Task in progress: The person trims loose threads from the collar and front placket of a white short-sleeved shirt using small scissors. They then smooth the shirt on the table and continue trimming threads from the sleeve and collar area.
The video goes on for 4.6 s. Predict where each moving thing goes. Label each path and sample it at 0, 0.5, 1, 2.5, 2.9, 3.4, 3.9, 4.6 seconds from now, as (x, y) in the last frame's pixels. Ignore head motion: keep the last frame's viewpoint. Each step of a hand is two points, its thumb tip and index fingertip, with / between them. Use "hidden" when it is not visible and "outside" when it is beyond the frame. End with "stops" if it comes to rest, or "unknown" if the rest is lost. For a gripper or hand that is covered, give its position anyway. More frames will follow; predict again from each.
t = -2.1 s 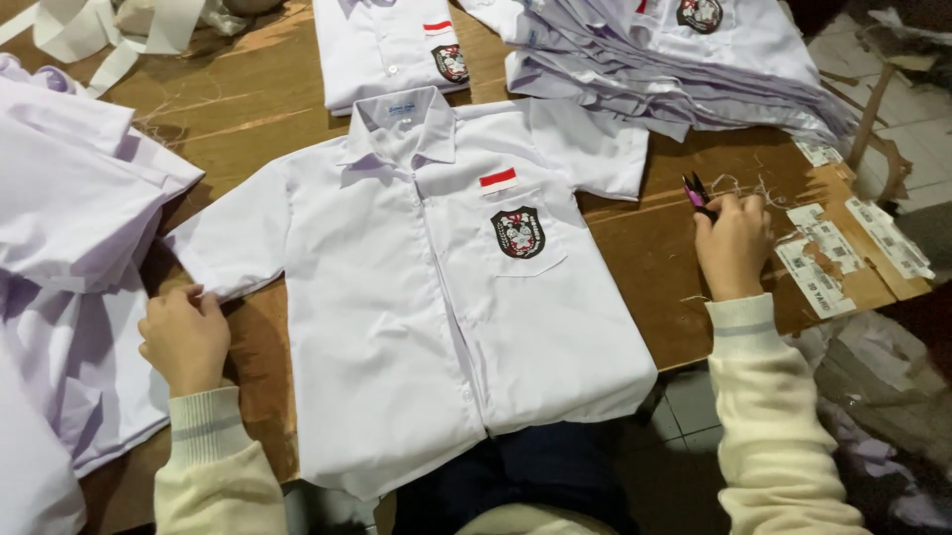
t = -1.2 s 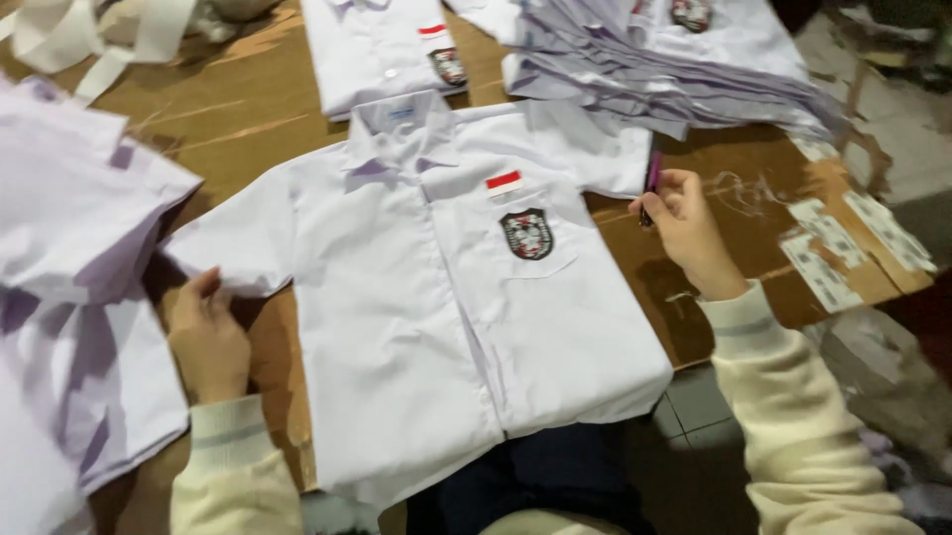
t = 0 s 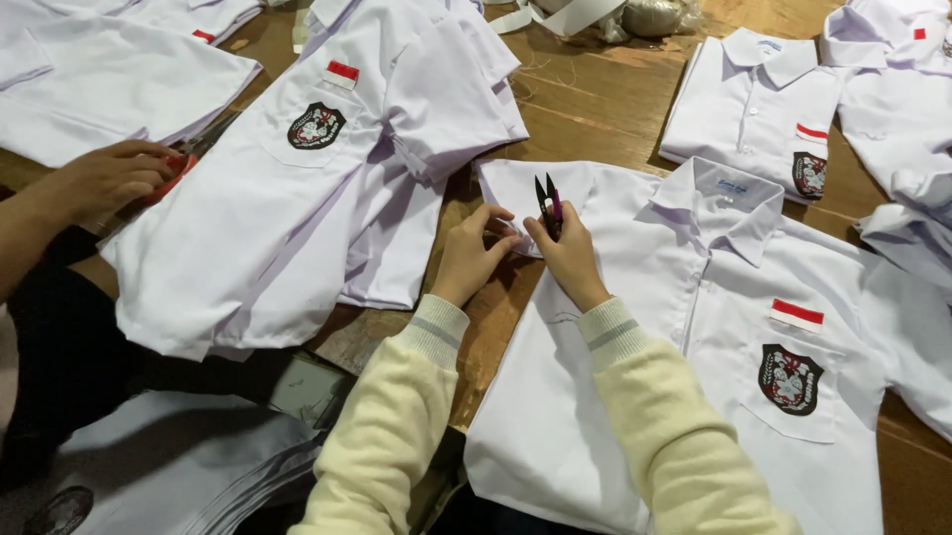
black and purple thread snips: (550, 207) (547, 221) (535, 241) (512, 239) (512, 239) (550, 229) (552, 227) (533, 232)
left hand: (520, 242)/(512, 220) (511, 242)/(512, 233) (517, 250)/(511, 243) (504, 222)/(496, 223) (505, 222)/(496, 224) (503, 234)/(501, 223) (508, 239)/(504, 222) (497, 220)/(482, 212)
right hand: (530, 214)/(545, 222) (537, 221)/(534, 218) (528, 245)/(523, 233) (513, 253)/(522, 236) (510, 250)/(524, 238) (541, 238)/(550, 223) (545, 237)/(551, 219) (529, 246)/(533, 227)

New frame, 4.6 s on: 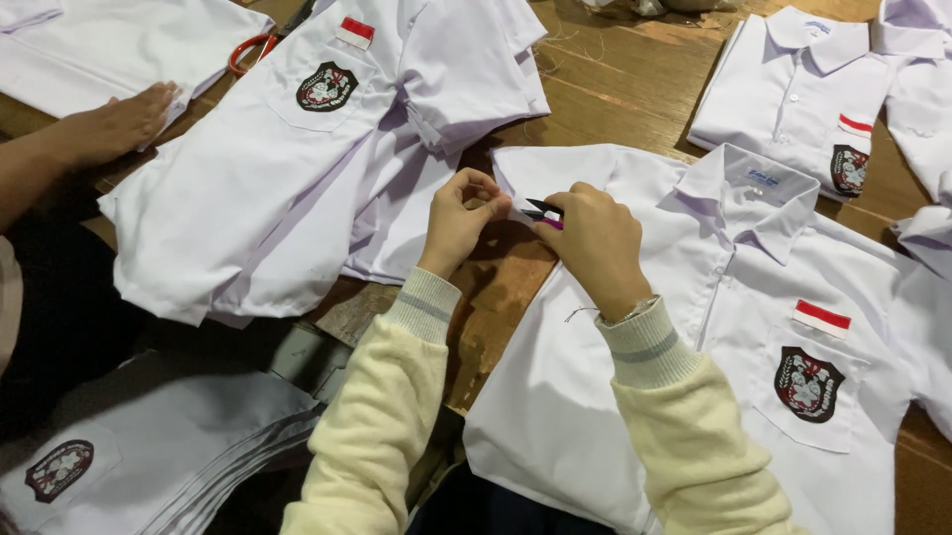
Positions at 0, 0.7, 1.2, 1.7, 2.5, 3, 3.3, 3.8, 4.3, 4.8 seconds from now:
black and purple thread snips: (549, 214) (520, 214) (527, 215) (518, 216) (516, 215) (518, 215) (519, 216) (517, 219) (531, 216) (522, 217)
right hand: (544, 228)/(549, 209) (523, 231)/(532, 212) (526, 229)/(538, 211) (520, 229)/(530, 213) (514, 226)/(527, 211) (516, 226)/(528, 212) (518, 227)/(528, 214) (522, 228)/(528, 218) (528, 232)/(537, 213) (520, 229)/(530, 217)

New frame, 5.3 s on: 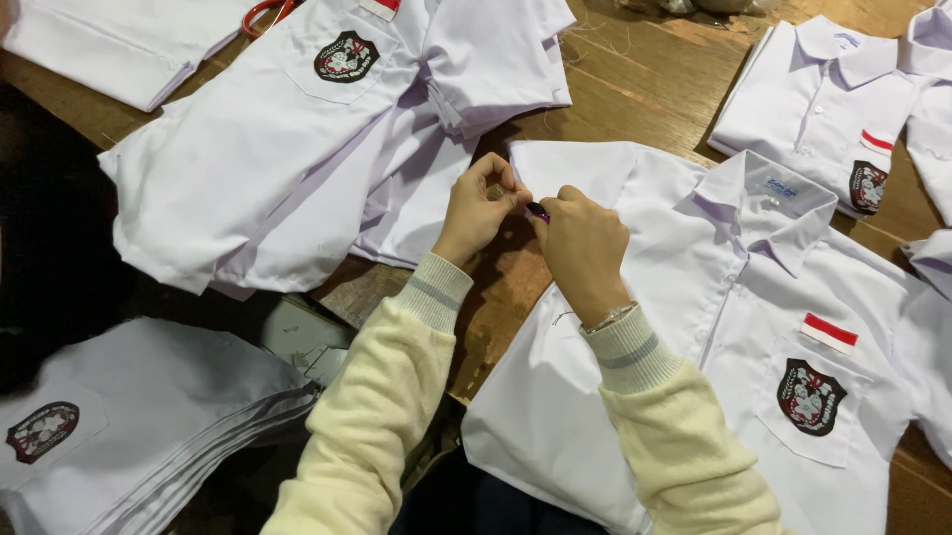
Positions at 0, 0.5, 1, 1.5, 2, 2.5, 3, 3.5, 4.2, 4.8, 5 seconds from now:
black and purple thread snips: (538, 211) (537, 212) (536, 212) (536, 212) (561, 210) (569, 205) (538, 208) stops
left hand: (534, 192)/(511, 186) (534, 192)/(507, 187) (534, 192)/(507, 188) (533, 191)/(508, 188) (527, 182)/(501, 171) (518, 173)/(493, 170) (531, 180)/(503, 178) (532, 181)/(501, 183) stops
right hand: (538, 220)/(545, 213) (535, 223)/(545, 212) (532, 223)/(543, 214) (531, 223)/(543, 214) (548, 223)/(559, 207) (555, 219)/(566, 199) (532, 221)/(543, 202) stops

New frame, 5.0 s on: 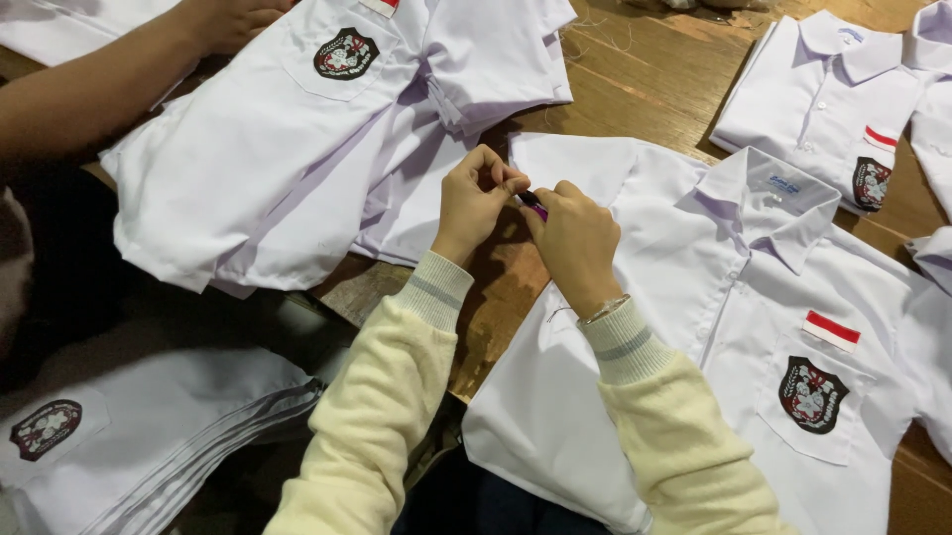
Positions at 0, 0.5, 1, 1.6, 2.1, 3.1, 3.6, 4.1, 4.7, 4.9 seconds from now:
black and purple thread snips: (533, 205) (533, 206) (535, 206) (538, 207) (537, 205) (752, 321) (839, 403) (827, 400) (813, 397) (814, 397)
white short-sleeved shirt with badge: (710, 349) (709, 346) (710, 345) (709, 347) (709, 348) (688, 365) (688, 365) (688, 365) (696, 364) (696, 362)
left hand: (530, 178)/(498, 183) (528, 175)/(493, 183) (529, 176)/(494, 185) (528, 176)/(491, 186) (529, 179)/(492, 188) (479, 164)/(475, 165) (585, 41)/(593, 33) (595, 65)/(583, 70) (517, 179)/(557, 167) (506, 185)/(576, 172)
right hand: (527, 213)/(537, 201) (529, 218)/(540, 203) (531, 217)/(540, 206) (533, 221)/(542, 205) (527, 215)/(538, 204) (717, 318)/(736, 301) (806, 393)/(823, 372) (799, 397)/(815, 377) (789, 392)/(804, 374) (789, 392)/(804, 375)

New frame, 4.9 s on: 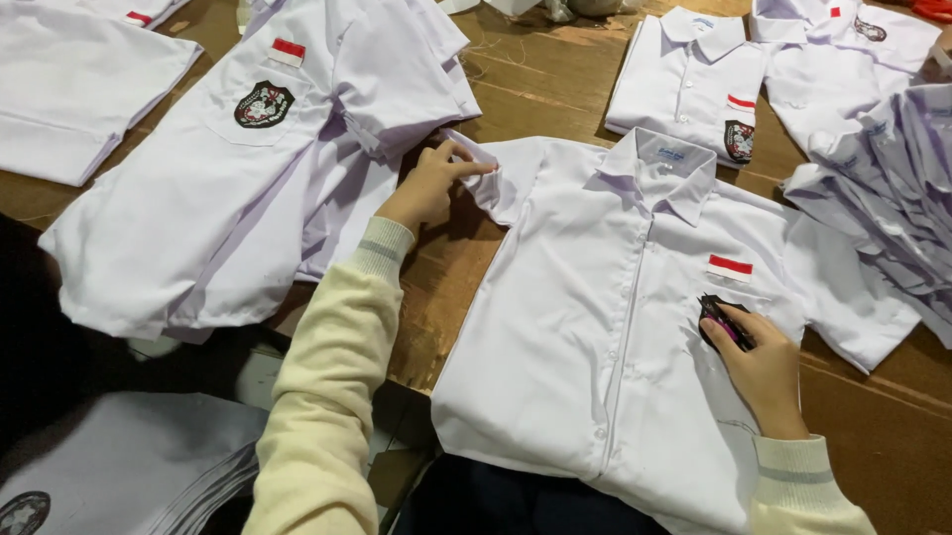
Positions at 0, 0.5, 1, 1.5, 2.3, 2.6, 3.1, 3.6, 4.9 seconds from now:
black and purple thread snips: (726, 324) (751, 320) (896, 366) outside outside stops
white short-sleeved shirt with badge: (628, 317) (627, 311) (625, 321) (625, 321) (625, 321) (625, 321) (617, 350) (590, 371) (588, 379)
left hand: (434, 193)/(493, 172) (431, 197)/(441, 148) (435, 147)/(431, 155) (424, 160)/(450, 145) (468, 266)/(471, 265) (437, 408)/(408, 427) (424, 450)/(413, 426) (436, 438)/(424, 397) (618, 277)/(619, 277)
right hand: (707, 325)/(718, 309) (733, 318)/(747, 306) (880, 360)/(908, 361) outside (866, 412)/(876, 397) outside outside outside (672, 271)/(666, 251)

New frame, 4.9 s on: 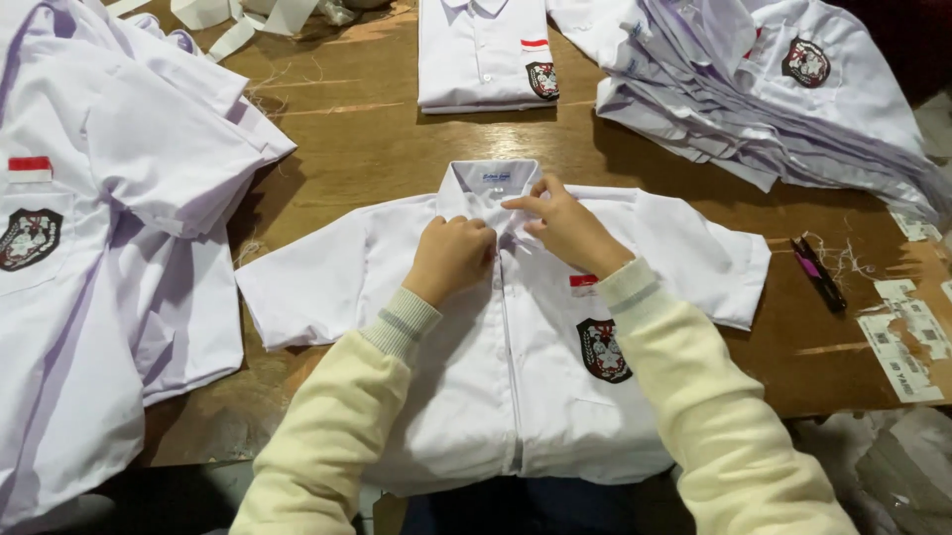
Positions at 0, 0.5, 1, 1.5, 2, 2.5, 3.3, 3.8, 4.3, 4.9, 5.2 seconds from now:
left hand: (487, 253)/(487, 253) (491, 256)/(487, 251) (492, 255)/(490, 250) (488, 255)/(486, 252) (489, 255)/(489, 253) (486, 181)/(475, 155) (493, 183)/(495, 177) (504, 182)/(496, 168) (509, 180)/(507, 175) stops
right hand: (529, 228)/(516, 212) (501, 213)/(514, 208) (510, 183)/(516, 181) (826, 190)/(819, 203) (834, 208)/(846, 181) (525, 184)/(531, 157) (513, 196)/(515, 189) (518, 183)/(528, 166) (547, 163)/(548, 147) (560, 172)/(562, 172) (547, 174)/(558, 179)

